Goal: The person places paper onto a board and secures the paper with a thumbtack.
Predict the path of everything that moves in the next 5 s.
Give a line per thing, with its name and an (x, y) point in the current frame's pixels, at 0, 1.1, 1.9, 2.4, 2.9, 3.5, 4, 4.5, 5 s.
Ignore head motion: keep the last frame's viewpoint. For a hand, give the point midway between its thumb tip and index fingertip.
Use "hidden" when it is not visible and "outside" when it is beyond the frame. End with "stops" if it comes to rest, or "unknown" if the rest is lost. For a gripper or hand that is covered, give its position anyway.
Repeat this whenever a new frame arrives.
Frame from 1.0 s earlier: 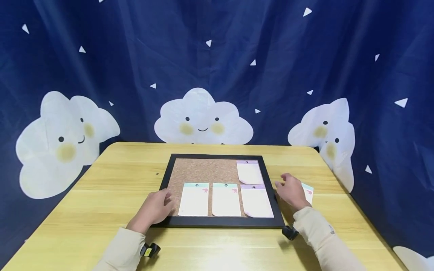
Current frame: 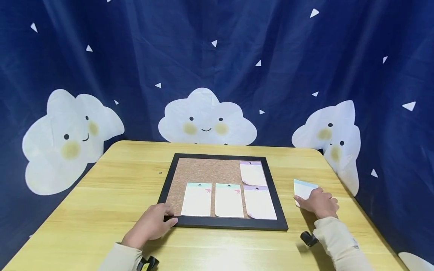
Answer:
white note paper with teal header: (304, 191) (304, 185) (289, 177) (276, 174) (265, 172) (252, 170) (249, 166) (242, 168) (236, 169)
right hand: (307, 198) (311, 188) (298, 178) (285, 176) (274, 174) (262, 172) (258, 168) (251, 169) (245, 170)

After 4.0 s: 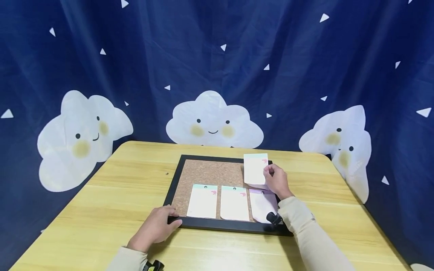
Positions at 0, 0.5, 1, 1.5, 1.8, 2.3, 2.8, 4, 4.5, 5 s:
white note paper with teal header: (256, 169) (249, 170) (242, 172) (241, 167) (235, 171) (232, 173) stops
left hand: (178, 220) (178, 221) (178, 221) (178, 221) (178, 221) (178, 221) (178, 221) (178, 222) (176, 217) (165, 181)
right hand: (265, 171) (258, 172) (251, 173) (249, 169) (242, 172) (239, 176) stops

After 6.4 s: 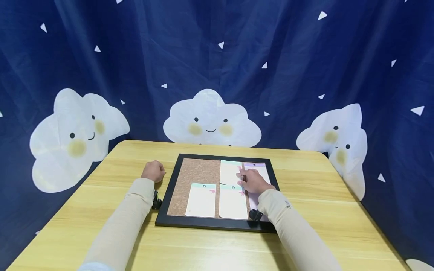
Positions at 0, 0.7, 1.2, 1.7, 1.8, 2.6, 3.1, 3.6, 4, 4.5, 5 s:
left hand: (162, 174) (160, 173) (176, 165) (198, 162) (202, 163) (221, 169) (227, 168) stops

